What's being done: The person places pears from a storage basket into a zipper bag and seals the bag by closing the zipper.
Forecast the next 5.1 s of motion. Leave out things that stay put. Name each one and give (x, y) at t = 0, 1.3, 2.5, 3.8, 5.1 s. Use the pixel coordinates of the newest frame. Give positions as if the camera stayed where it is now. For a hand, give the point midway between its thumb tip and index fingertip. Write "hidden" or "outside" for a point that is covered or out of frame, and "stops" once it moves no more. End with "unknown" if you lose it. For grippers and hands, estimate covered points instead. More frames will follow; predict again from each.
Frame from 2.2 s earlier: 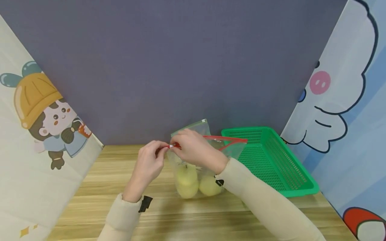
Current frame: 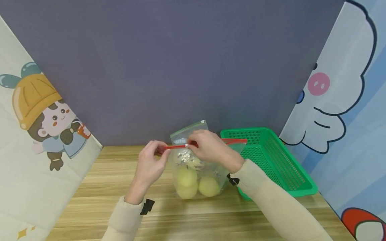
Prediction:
red-zipper bag of pears: (200, 171) (200, 171) (199, 170) (200, 171) (162, 165)
left hand: (170, 150) (169, 149) (168, 149) (168, 148) (122, 141)
right hand: (187, 149) (202, 146) (220, 144) (244, 142) (193, 144)

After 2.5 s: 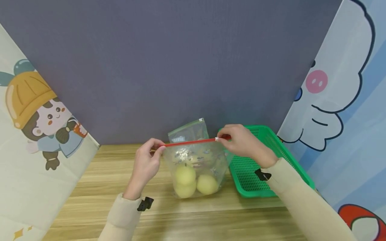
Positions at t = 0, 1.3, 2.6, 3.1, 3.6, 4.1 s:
red-zipper bag of pears: (197, 169) (198, 170) (157, 164) (138, 153) (139, 175) (138, 193)
left hand: (165, 147) (166, 146) (119, 140) (96, 135) (92, 174) (115, 190)
right hand: (218, 142) (242, 140) (190, 143) (167, 136) (165, 190) (164, 203)

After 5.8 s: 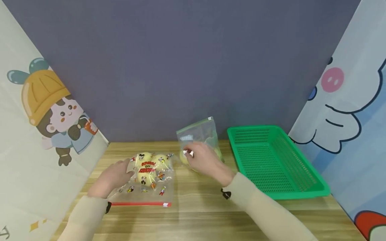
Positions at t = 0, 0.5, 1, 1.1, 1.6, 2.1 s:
green-zipper bag of pears: (200, 141) (200, 147) (202, 152) (204, 155) (208, 183) hidden
left hand: (135, 165) (165, 149) (179, 138) (182, 142) (185, 214) unknown
right hand: (185, 153) (213, 124) (233, 150) (239, 159) (256, 203) unknown

